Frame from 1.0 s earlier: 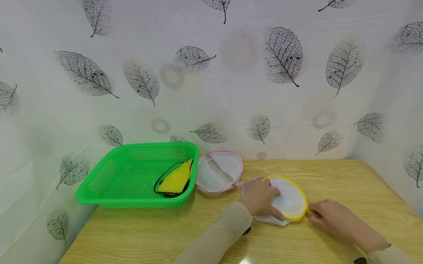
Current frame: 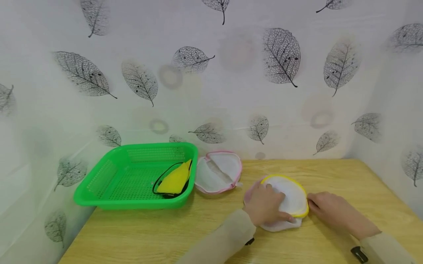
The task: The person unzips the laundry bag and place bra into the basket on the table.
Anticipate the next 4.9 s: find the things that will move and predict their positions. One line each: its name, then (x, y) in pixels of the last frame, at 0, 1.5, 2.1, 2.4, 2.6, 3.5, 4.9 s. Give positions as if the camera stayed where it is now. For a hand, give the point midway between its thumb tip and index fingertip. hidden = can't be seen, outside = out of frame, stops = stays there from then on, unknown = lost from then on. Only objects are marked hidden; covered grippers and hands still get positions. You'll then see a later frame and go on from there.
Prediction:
right hand: (310, 206) (312, 206) (311, 208) (312, 209) (312, 210) (313, 213) (315, 216)

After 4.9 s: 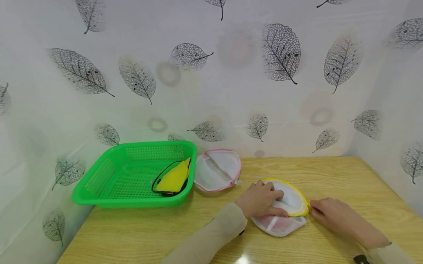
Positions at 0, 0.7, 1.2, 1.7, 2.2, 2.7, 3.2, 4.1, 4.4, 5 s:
left hand: (281, 210) (282, 210) (282, 210) (281, 212) (279, 214) (280, 212) (280, 212) (280, 211) (280, 210) (281, 199)
right hand: (314, 214) (315, 216) (316, 219) (312, 209) (307, 203) (309, 206) (311, 208) (310, 210) (310, 208) (307, 196)

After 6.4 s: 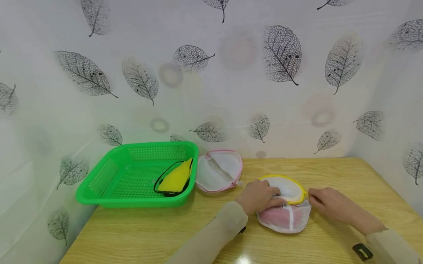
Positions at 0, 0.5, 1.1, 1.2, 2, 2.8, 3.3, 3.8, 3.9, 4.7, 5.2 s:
right hand: (311, 201) (311, 202) (311, 204) (311, 204) (311, 206) (310, 209) (310, 211) (310, 212) (310, 212) (304, 206) (304, 203)

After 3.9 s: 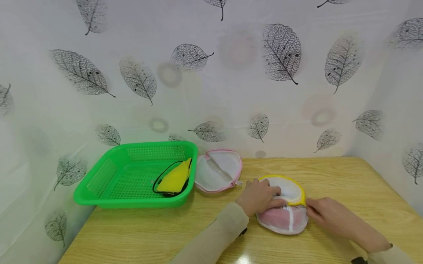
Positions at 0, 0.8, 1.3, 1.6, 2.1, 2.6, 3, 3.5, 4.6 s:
right hand: (309, 212) (304, 206) (303, 203) (303, 203) (303, 204) (303, 206) (304, 207) (303, 209) (303, 210)

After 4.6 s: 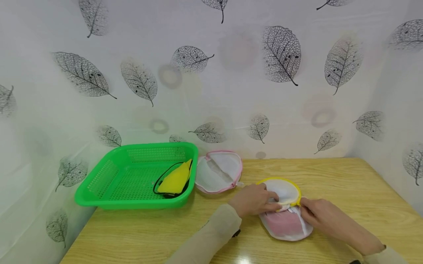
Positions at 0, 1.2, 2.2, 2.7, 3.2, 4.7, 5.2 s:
white mesh laundry bag with yellow zipper: (285, 209) (284, 209) (283, 209) (283, 207) (284, 202) (287, 202) (282, 198)
left hand: (280, 205) (280, 206) (280, 206) (277, 203) (281, 195) (279, 179) (268, 185)
right hand: (303, 212) (299, 214) (296, 213) (298, 217) (314, 224) (310, 198) (284, 211)

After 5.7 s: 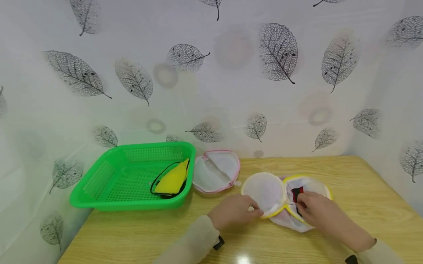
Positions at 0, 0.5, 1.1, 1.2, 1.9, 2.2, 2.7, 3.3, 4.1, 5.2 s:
white mesh laundry bag with yellow zipper: (286, 201) (290, 199) (289, 196) (289, 195) (289, 192) (288, 193) (289, 195) (286, 196) (287, 200) (292, 199)
red bra with black trim: (297, 194) (305, 189) (304, 187) (305, 186) (308, 185) (308, 185) (305, 189) (298, 185) (298, 180) (325, 152)
left hand: (263, 215) (264, 226) (263, 224) (263, 223) (264, 208) (266, 202) (293, 201) (281, 184) (273, 189) (275, 191)
right hand: (299, 209) (307, 192) (307, 192) (308, 192) (306, 186) (307, 189) (302, 191) (304, 189) (315, 181) (342, 159)

